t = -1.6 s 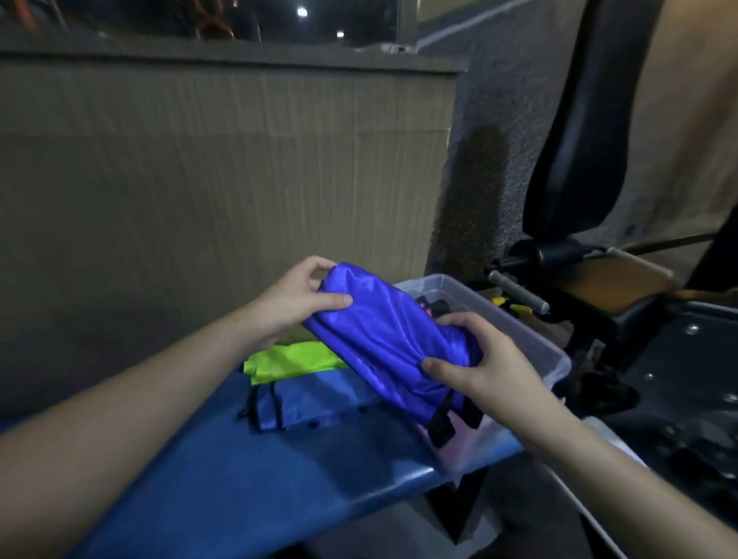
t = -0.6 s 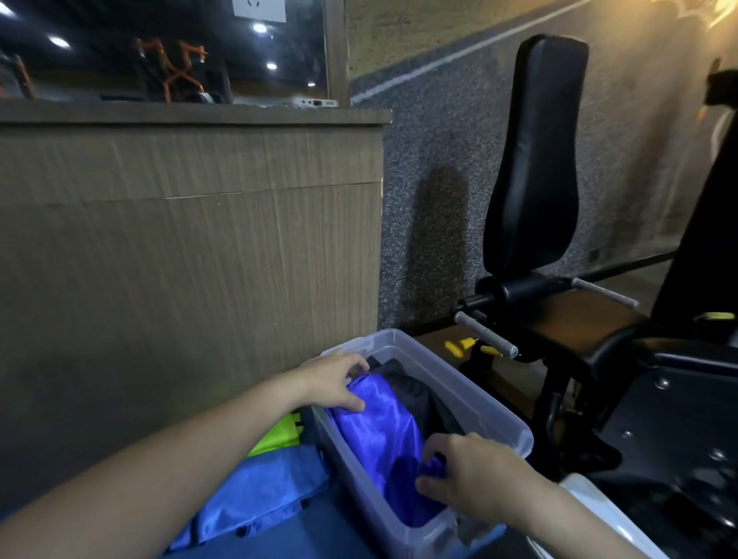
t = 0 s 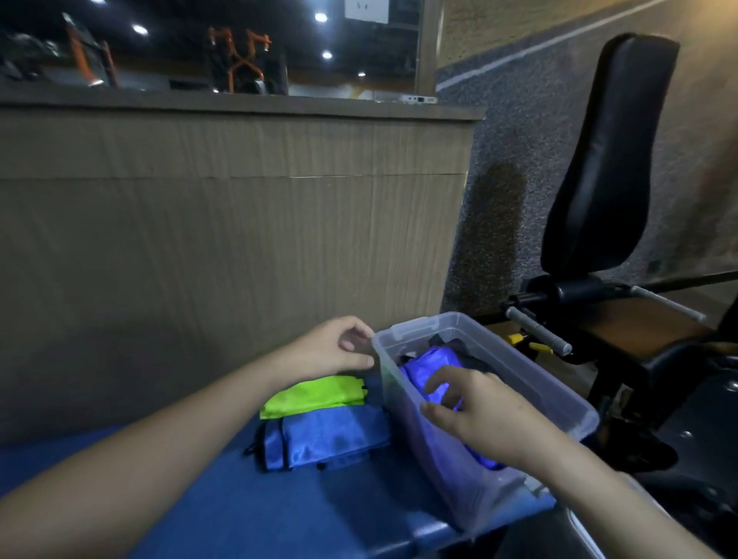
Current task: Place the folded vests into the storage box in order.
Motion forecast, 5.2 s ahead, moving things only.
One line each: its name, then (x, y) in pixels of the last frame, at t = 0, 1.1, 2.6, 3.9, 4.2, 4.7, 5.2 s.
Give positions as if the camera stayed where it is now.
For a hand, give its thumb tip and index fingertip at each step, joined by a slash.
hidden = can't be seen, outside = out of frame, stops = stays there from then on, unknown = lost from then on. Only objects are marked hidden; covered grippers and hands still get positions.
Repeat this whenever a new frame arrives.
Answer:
folded blue vest: (325, 436) (317, 437) (300, 496) (447, 382) (447, 397) stops
left hand: (376, 366)/(373, 340) (290, 431)/(265, 431) (270, 484)/(271, 447) (437, 355)/(443, 321) (444, 372)/(449, 329) (432, 368)/(449, 358) (421, 368)/(432, 355)
right hand: (420, 404)/(425, 392) (340, 435)/(356, 410) (349, 542)/(333, 492) (471, 437)/(478, 397) (467, 432)/(480, 418) (463, 439)/(460, 419) (459, 426)/(459, 407)

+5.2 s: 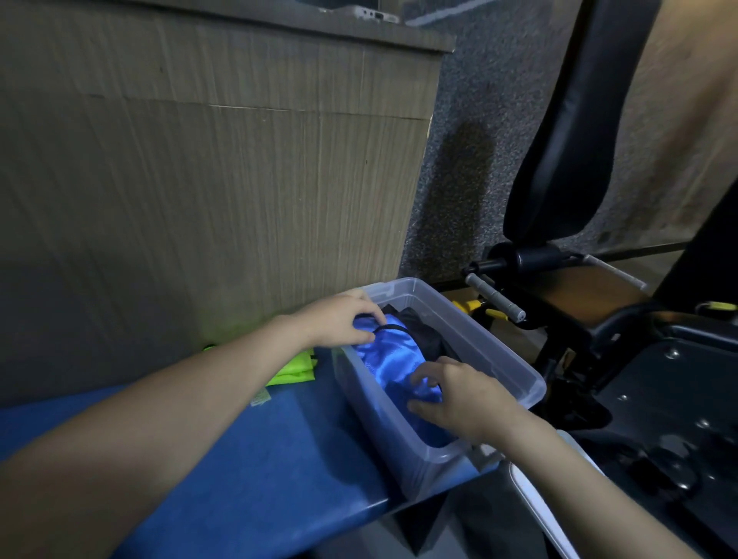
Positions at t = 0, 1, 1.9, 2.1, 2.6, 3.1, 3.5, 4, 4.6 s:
folded neon green vest: (293, 369) (264, 369) (253, 419) (241, 447) (233, 423) (329, 303) (419, 317) (435, 356) (446, 359)
left hand: (372, 338)/(385, 324) (203, 363)/(180, 359) (214, 430)/(213, 408) (200, 454)/(206, 428) (185, 421)/(204, 398) (298, 280)/(304, 266) (404, 289)/(393, 268) (419, 312)/(405, 282) (382, 271)/(377, 252)
right hand: (407, 400)/(409, 379) (271, 375)/(282, 351) (262, 459)/(271, 413) (263, 500)/(271, 445) (260, 503)/(271, 447) (377, 378)/(388, 334) (452, 376)/(469, 340) (454, 376)/(472, 346) (420, 322)/(441, 298)

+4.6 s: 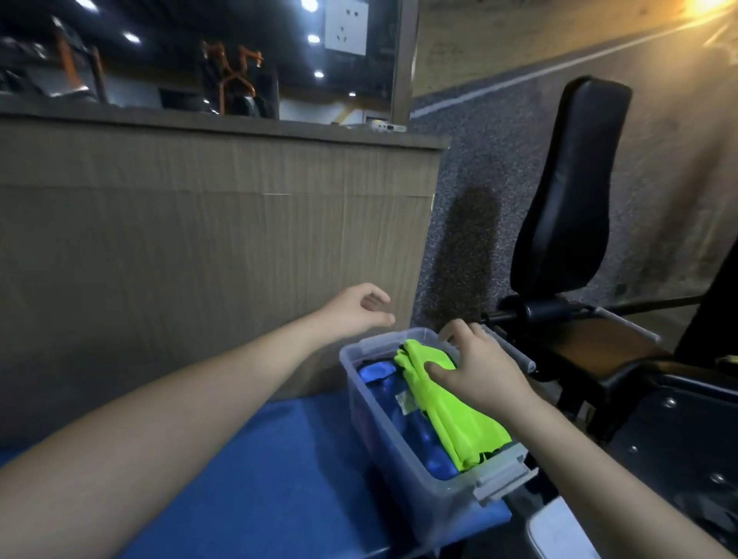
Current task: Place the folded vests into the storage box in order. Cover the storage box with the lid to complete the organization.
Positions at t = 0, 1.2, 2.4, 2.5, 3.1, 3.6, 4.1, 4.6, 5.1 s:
white box lid: (562, 535) (562, 535) outside outside outside outside outside outside (483, 432)
left hand: (392, 320)/(388, 305) (363, 306)/(362, 291) (615, 546)/(607, 527) (597, 543)/(593, 525) (575, 542)/(558, 504) (567, 533)/(548, 494) (611, 543)/(586, 494) (679, 490)/(642, 423) (415, 362)/(402, 324)
right hand: (424, 364)/(442, 343) (420, 323)/(439, 296) outside outside outside outside outside outside (660, 539)/(651, 496)

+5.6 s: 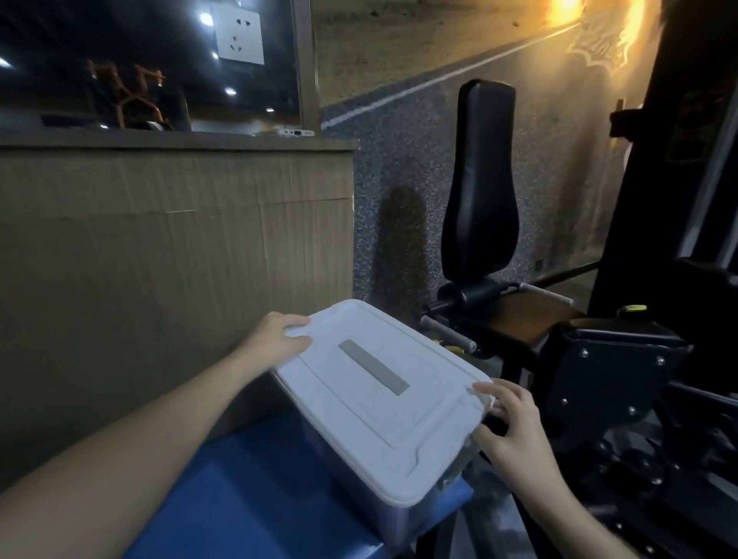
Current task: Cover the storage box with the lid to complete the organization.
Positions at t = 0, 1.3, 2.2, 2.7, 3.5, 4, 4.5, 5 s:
white box lid: (378, 386) (383, 395) (380, 400) (329, 427) (62, 548) (51, 547) stops
clear plastic storage box: (375, 484) (375, 484) (367, 472) (311, 516) outside outside outside outside
left hand: (310, 345)/(306, 328) (325, 358)/(326, 346) (332, 345)/(329, 339) (252, 401)/(242, 405) outside outside outside outside
right hand: (474, 431)/(468, 392) (456, 415)/(462, 396) (455, 404)/(454, 388) (414, 401)/(405, 388) (181, 453)/(178, 440) (192, 502)/(194, 503) (190, 508)/(184, 491) (202, 494)/(194, 499)

